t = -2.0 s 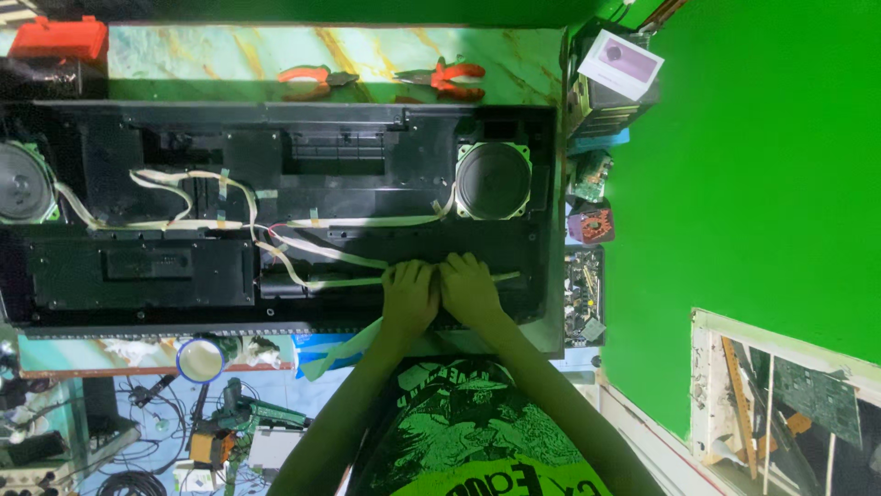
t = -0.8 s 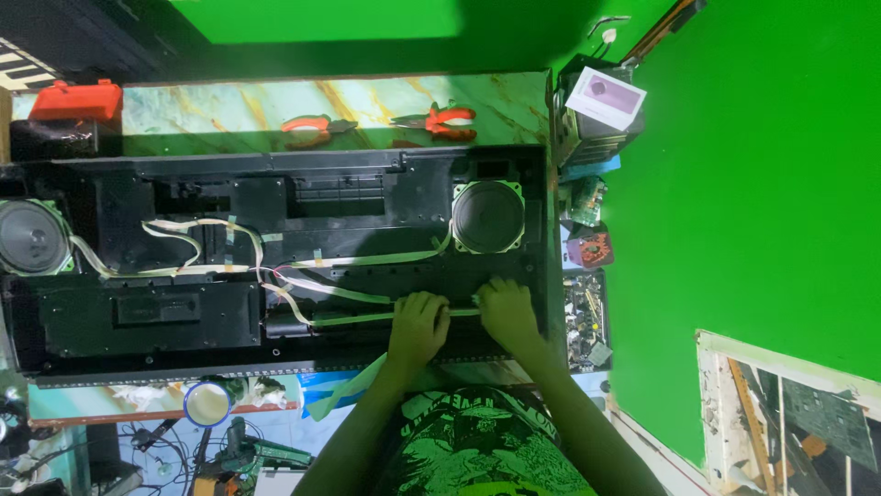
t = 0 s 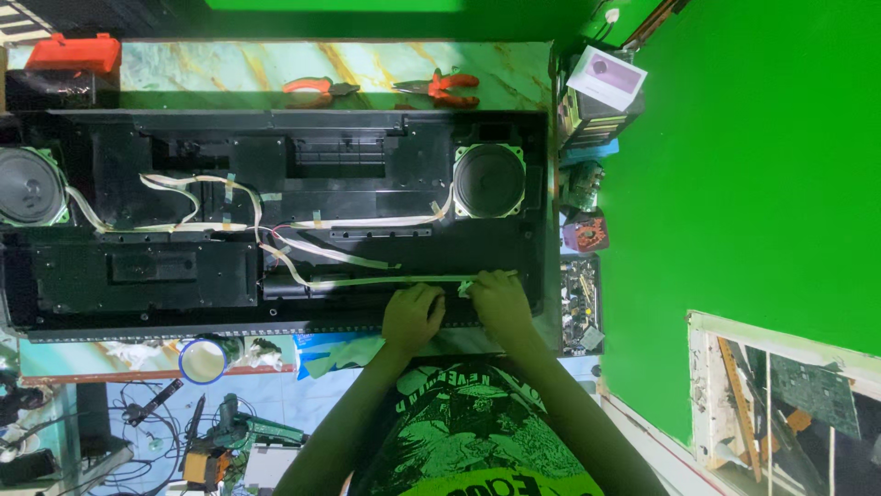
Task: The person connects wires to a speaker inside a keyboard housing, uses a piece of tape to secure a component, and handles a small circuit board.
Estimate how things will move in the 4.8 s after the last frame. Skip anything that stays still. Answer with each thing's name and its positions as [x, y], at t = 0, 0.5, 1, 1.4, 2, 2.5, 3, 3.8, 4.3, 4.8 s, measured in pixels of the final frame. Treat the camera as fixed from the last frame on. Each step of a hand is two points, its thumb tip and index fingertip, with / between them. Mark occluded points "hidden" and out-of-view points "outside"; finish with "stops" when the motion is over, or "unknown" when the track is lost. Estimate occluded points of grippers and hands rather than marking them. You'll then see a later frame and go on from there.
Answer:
small crumpled white wipe: [465, 288] [448, 294] [446, 294] [471, 300] [456, 297] [454, 298] [453, 299] [442, 303] [455, 301] [448, 305]
left hand: [443, 298]/[440, 292] [441, 302]/[438, 298] [442, 304]/[437, 296] [441, 304]/[437, 300] [442, 305]/[441, 298] [442, 300]/[439, 289] [444, 299]/[440, 291] [434, 301]/[431, 290] [425, 304]/[424, 296] [411, 306]/[418, 289]
right hand: [476, 297]/[472, 294] [456, 303]/[451, 298] [452, 304]/[451, 300] [481, 306]/[482, 302] [465, 307]/[468, 304] [450, 300]/[449, 295] [467, 301]/[463, 293] [443, 308]/[454, 310] [471, 302]/[472, 302] [425, 308]/[426, 308]

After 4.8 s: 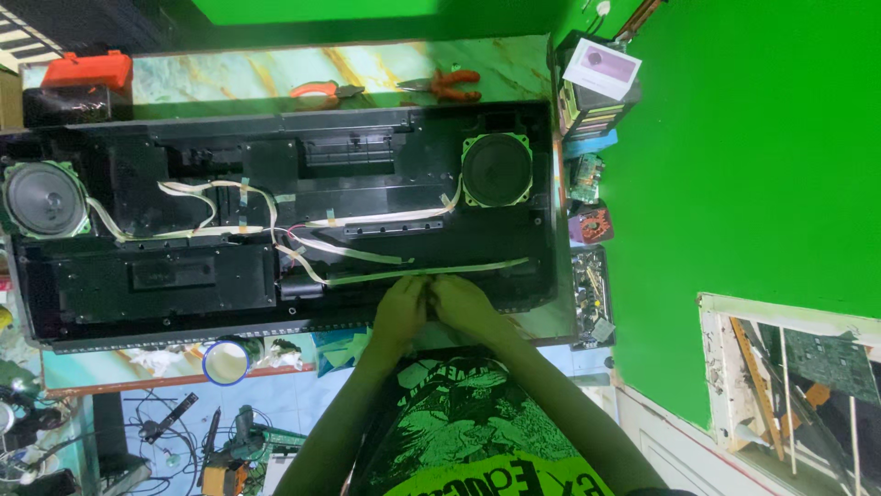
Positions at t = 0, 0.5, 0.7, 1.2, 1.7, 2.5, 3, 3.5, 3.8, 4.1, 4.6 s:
small crumpled white wipe: [458, 293] [451, 296] [448, 297] [461, 295] [450, 262] [443, 243] [421, 244] [436, 240] [452, 239] [439, 242] [447, 243]
left hand: [421, 296]/[427, 278] [436, 303]/[434, 286] [437, 304]/[438, 290] [446, 285]/[443, 280] [440, 268]/[437, 256] [412, 255]/[409, 247] stops
right hand: [434, 297]/[435, 297] [445, 320]/[448, 304] [447, 301]/[443, 292] [456, 314]/[454, 295] [455, 272]/[457, 259] [439, 256]/[442, 248] [427, 258]/[425, 247] [424, 267]/[420, 251] [447, 260]/[455, 246] [437, 261]/[438, 251] [458, 262]/[457, 245]

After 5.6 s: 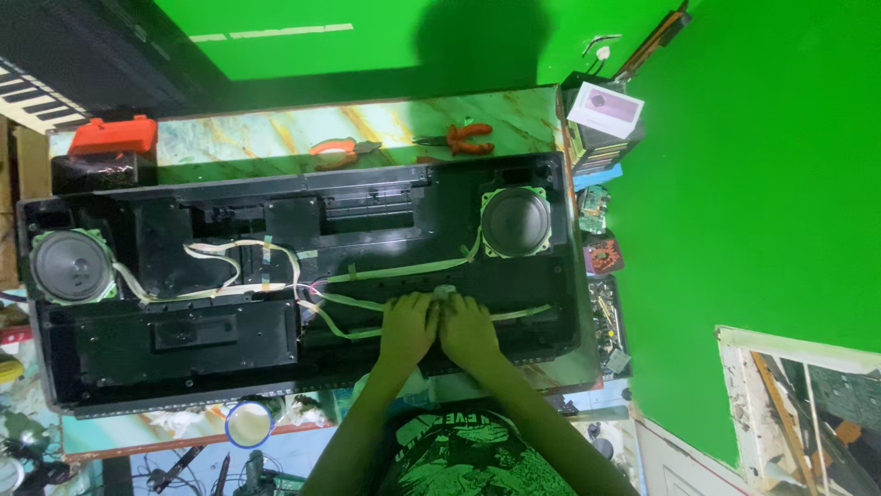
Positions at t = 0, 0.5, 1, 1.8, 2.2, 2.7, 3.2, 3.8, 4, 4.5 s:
small crumpled white wipe: [445, 292] [462, 295] [433, 294] [433, 300] [461, 297] [428, 296] [449, 300] [399, 301] [390, 300] [375, 293]
left hand: [436, 308]/[433, 299] [429, 307]/[426, 299] [425, 306]/[421, 294] [422, 304]/[420, 294] [422, 306]/[419, 294] [424, 307]/[425, 295] [424, 313]/[422, 298] [386, 310]/[384, 294] [381, 308]/[379, 291] [368, 311]/[366, 293]
right hand: [443, 321]/[444, 309] [461, 314]/[466, 294] [434, 316]/[433, 306] [443, 318]/[437, 294] [469, 315]/[471, 291] [434, 320]/[431, 301] [449, 320]/[458, 292] [402, 324]/[404, 298] [394, 325]/[394, 299] [382, 324]/[377, 287]

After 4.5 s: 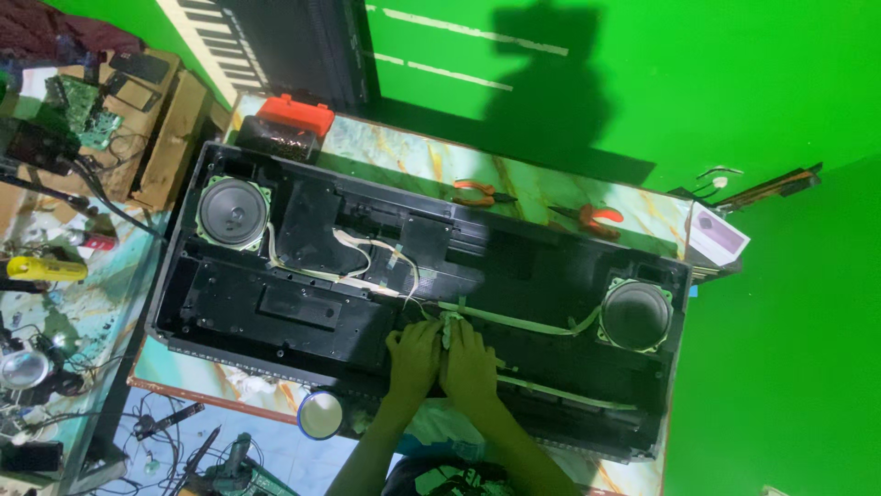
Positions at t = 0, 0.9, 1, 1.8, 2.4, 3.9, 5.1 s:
small crumpled white wipe: [449, 327] [464, 331] [468, 334] [497, 343] [512, 357] [501, 369] [518, 367]
left hand: [437, 340]/[440, 323] [464, 341]/[458, 326] [467, 343]/[462, 330] [488, 358]/[491, 341] [501, 363]/[505, 343] [495, 372]/[498, 358] [495, 371]/[497, 360]
right hand: [446, 357]/[453, 321] [463, 369]/[470, 336] [468, 369]/[472, 337] [497, 378]/[500, 348] [509, 377]/[520, 355] [510, 374]/[510, 365] [526, 372]/[526, 354]

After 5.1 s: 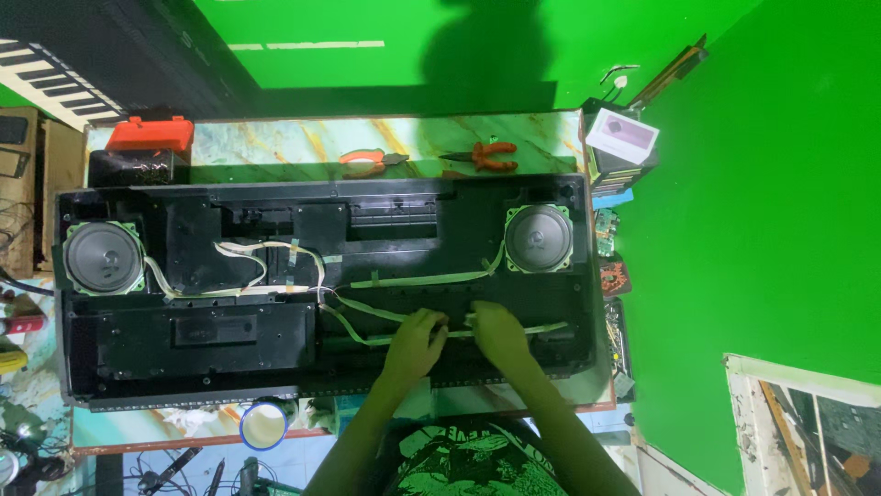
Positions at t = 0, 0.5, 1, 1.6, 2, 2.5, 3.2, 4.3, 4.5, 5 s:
small crumpled white wipe: [469, 320] [448, 326] [478, 321] [483, 322] [437, 324] [473, 322] [458, 326] [425, 336] [427, 333] [438, 330]
left hand: [444, 330]/[444, 319] [440, 325]/[440, 316] [450, 329]/[447, 322] [443, 327]/[442, 318] [433, 326]/[430, 319] [423, 325]/[421, 318] [426, 330]/[422, 322] [401, 338]/[398, 330] [399, 337]/[396, 328] [394, 332]/[393, 326]
right hand: [478, 322]/[474, 305] [457, 331]/[453, 319] [483, 324]/[483, 317] [484, 322]/[487, 316] [438, 326]/[441, 319] [475, 324]/[476, 315] [463, 330]/[461, 322] [430, 336]/[428, 329] [430, 333]/[430, 327] [439, 334]/[442, 327]

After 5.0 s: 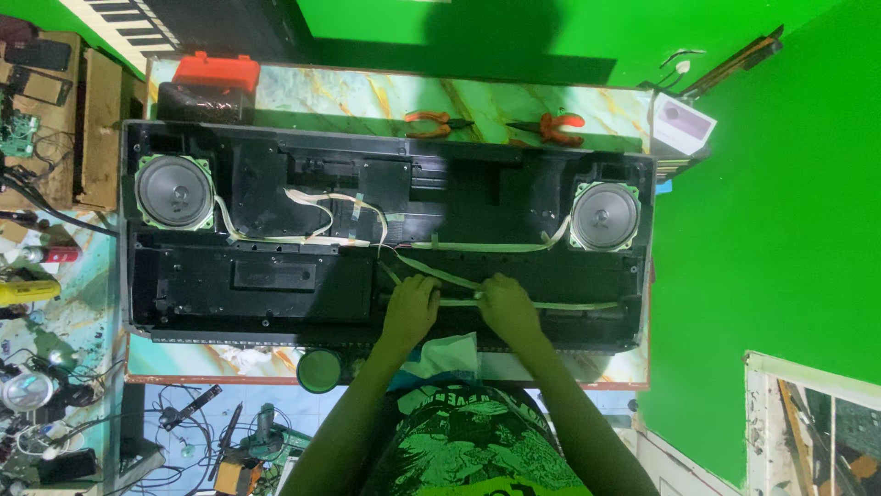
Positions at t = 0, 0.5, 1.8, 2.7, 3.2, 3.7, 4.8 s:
small crumpled white wipe: [479, 293] hidden [418, 250] [417, 242] [382, 247] [390, 256] [390, 288]
left hand: [438, 292]/[437, 286] [433, 291]/[438, 276] [406, 253]/[402, 237] [381, 257]/[370, 242] [373, 264]/[368, 253] [382, 269]/[379, 260] [376, 291]/[375, 283]
right hand: [480, 298]/[483, 292] [437, 299]/[434, 289] [424, 263]/[426, 254] [423, 254]/[419, 245] [386, 263]/[385, 253] [388, 274]/[390, 266] [400, 302]/[398, 290]

